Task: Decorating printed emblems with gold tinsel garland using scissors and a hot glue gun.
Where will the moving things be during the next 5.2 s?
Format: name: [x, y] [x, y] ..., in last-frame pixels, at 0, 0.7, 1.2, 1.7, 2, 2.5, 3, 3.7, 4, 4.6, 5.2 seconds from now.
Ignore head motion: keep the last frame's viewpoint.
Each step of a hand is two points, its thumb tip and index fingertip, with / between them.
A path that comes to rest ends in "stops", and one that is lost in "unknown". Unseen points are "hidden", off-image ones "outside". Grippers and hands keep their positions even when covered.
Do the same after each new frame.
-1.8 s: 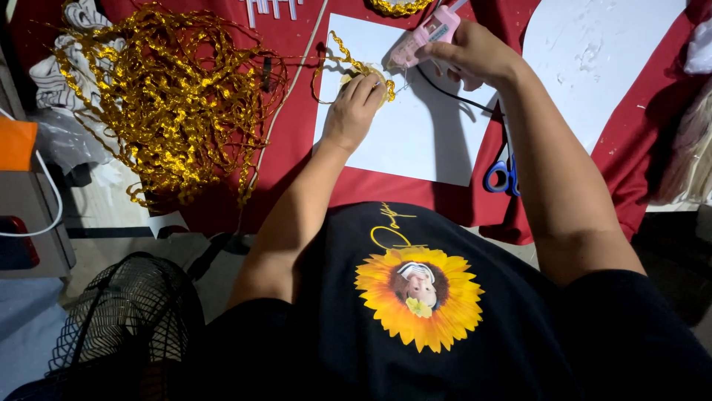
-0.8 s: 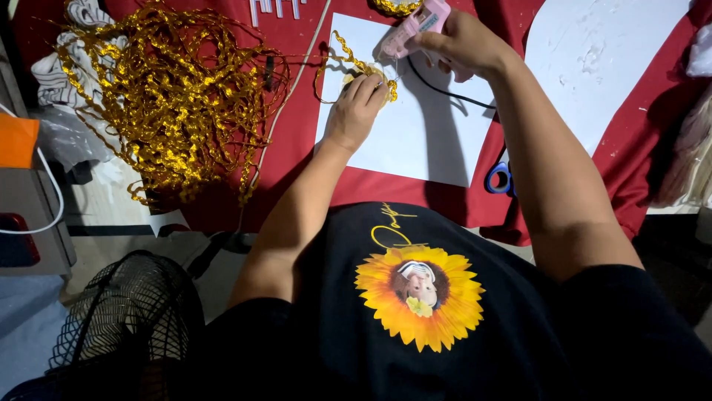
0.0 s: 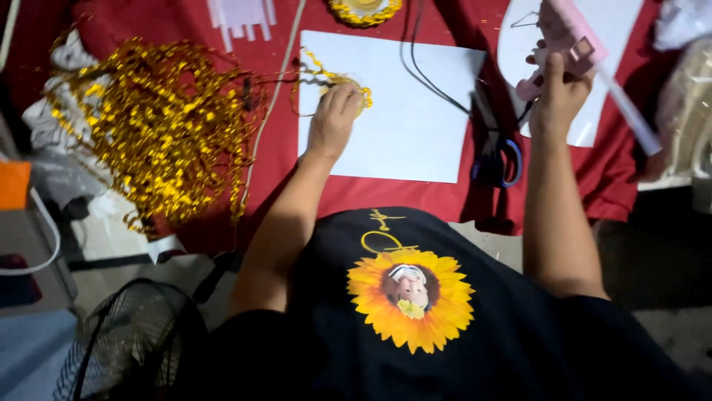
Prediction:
round blue and yellow printed emblem: [347, 94] [347, 97] [346, 98] [346, 97] [345, 98] [358, 101] [361, 107] stops
gold tinsel garland strand: [329, 76] [328, 76] [326, 75] [326, 74] [324, 76] [363, 101] [368, 88] [354, 85] [355, 84] [358, 84] [352, 87]
left hand: [353, 104]/[357, 93] [351, 108]/[354, 99] [350, 107]/[350, 100] [349, 110]/[350, 99] [351, 106]/[349, 99] [360, 91]/[353, 87] [359, 88]/[348, 89] [349, 80]/[338, 89] [348, 80]/[337, 90] [347, 81]/[334, 94] [350, 93]/[345, 95]
right hand: [554, 52]/[570, 36] [548, 65]/[569, 61] [446, 110]/[448, 110] [398, 112]/[380, 94] [430, 104]/[427, 98] [365, 136]/[364, 125] [380, 118]/[377, 98] [382, 106]/[370, 80] [383, 105]/[370, 80] [381, 96]/[382, 89] [378, 116]/[376, 106]

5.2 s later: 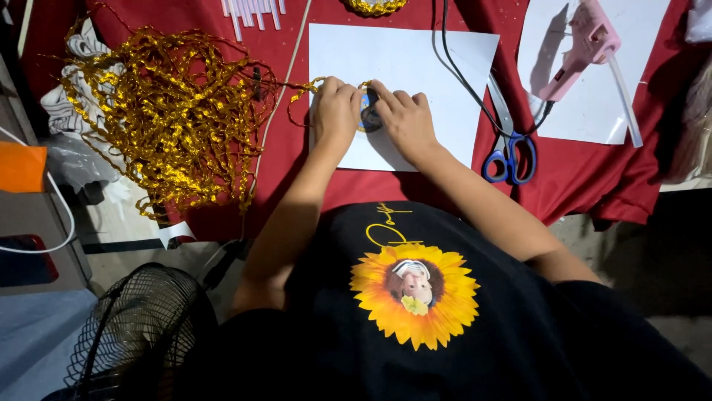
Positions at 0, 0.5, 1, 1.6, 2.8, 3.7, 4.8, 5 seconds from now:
left hand: [361, 92]/[355, 94] [354, 78]/[344, 87] [353, 78]/[342, 87] [354, 80]/[342, 86] [347, 76]/[339, 80] [355, 81]/[344, 84] [361, 102]/[348, 79] [361, 103]/[348, 80]
right hand: [387, 116]/[386, 107] [387, 112]/[385, 106] [387, 103]/[383, 92] [385, 109]/[381, 100] [382, 99]/[380, 92] [421, 74]/[424, 73] [404, 87]/[382, 64] [395, 82]/[376, 59]

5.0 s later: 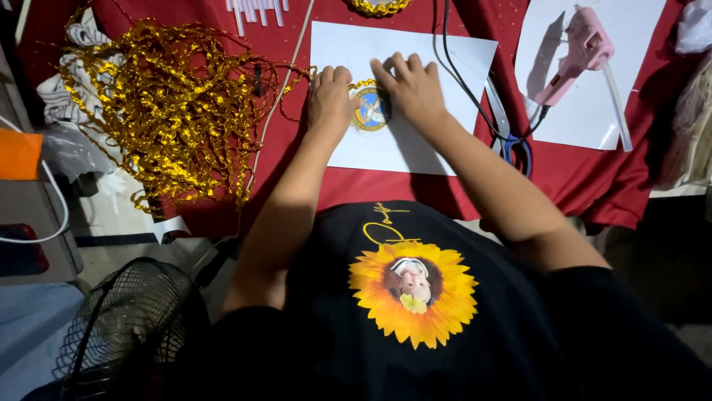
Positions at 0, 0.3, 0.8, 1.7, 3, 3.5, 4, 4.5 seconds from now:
round blue and yellow printed emblem: [369, 108] [373, 109] [376, 110] [380, 114] [373, 85] [377, 100] [374, 97] [342, 84]
gold tinsel garland strand: [363, 84] [367, 83] [372, 82] [369, 91] [373, 110] [357, 92] [364, 54] [339, 39]
left hand: [361, 105]/[349, 81] [362, 102]/[350, 83] [356, 89]/[350, 86] [369, 100]/[363, 86] [343, 95]/[347, 97] [367, 98]/[364, 86] [352, 110]/[340, 102] [322, 87]/[307, 73]
right hand: [395, 85]/[377, 62] [441, 93]/[433, 79] [402, 95]/[404, 89] [390, 84]/[392, 87] [400, 74]/[394, 71] [391, 101]/[396, 90] [399, 77]/[399, 93] [442, 65]/[439, 78]

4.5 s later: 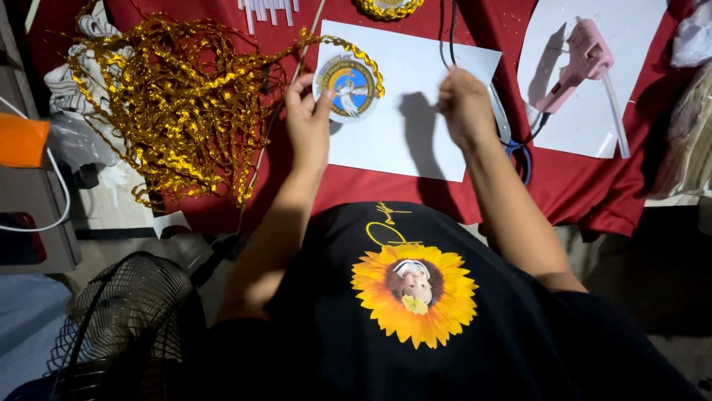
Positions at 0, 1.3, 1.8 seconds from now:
round blue and yellow printed emblem: [348, 89] [358, 112] [376, 115]
gold tinsel garland strand: [347, 46] [370, 64] [372, 70]
left hand: [329, 91]/[314, 78] [352, 91]/[362, 80] [359, 111]/[354, 103]
right hand: [446, 75]/[443, 88] [410, 100]/[402, 96] [404, 105]/[402, 99]

